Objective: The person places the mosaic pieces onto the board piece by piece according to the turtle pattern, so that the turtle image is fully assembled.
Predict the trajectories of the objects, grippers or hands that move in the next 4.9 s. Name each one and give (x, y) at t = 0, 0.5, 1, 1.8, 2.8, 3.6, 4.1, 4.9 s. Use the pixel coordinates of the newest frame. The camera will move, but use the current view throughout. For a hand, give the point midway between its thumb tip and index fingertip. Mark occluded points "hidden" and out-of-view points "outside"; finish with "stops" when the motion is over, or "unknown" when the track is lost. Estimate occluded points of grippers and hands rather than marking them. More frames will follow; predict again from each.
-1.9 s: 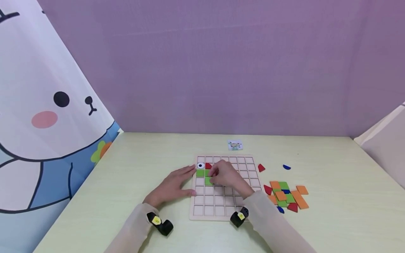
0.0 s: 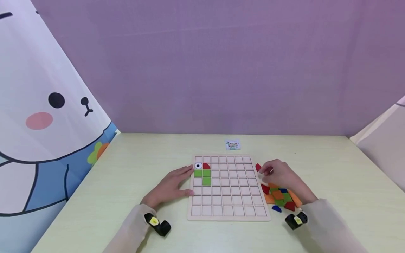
orange square tile: (273, 186) (273, 186) (273, 184) (268, 179) (242, 178) (225, 175) (218, 176) (216, 179)
right hand: (260, 178) (269, 185) (270, 186) (267, 180) (240, 177) (224, 174) (218, 175) (215, 177)

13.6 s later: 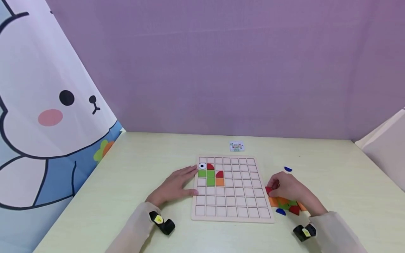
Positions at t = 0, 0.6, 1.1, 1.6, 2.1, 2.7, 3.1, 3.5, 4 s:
red quarter-circle tile: (269, 190) (267, 187) (245, 185) (225, 185) (212, 189) stops
right hand: (267, 193) (266, 189) (245, 185) (224, 185) (211, 189) (209, 190) (209, 191) (208, 191) (230, 185)

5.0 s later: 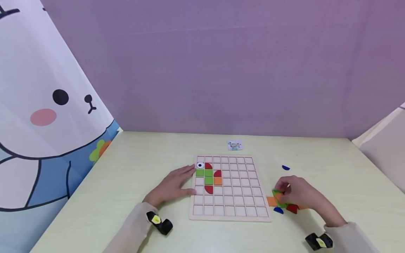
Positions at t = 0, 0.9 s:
orange square tile: (280, 197) (272, 193)

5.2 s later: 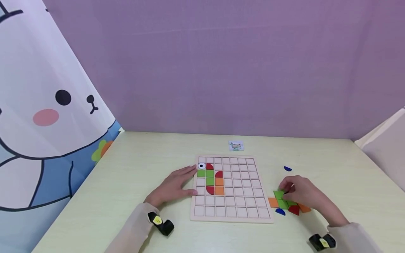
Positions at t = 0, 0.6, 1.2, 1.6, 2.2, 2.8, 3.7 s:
orange square tile: (273, 202) (273, 202) (274, 201) (265, 188) (243, 184) (229, 182) (228, 182)
right hand: (280, 195) (271, 204) (271, 203) (261, 193) (241, 185) (228, 179) (227, 181)

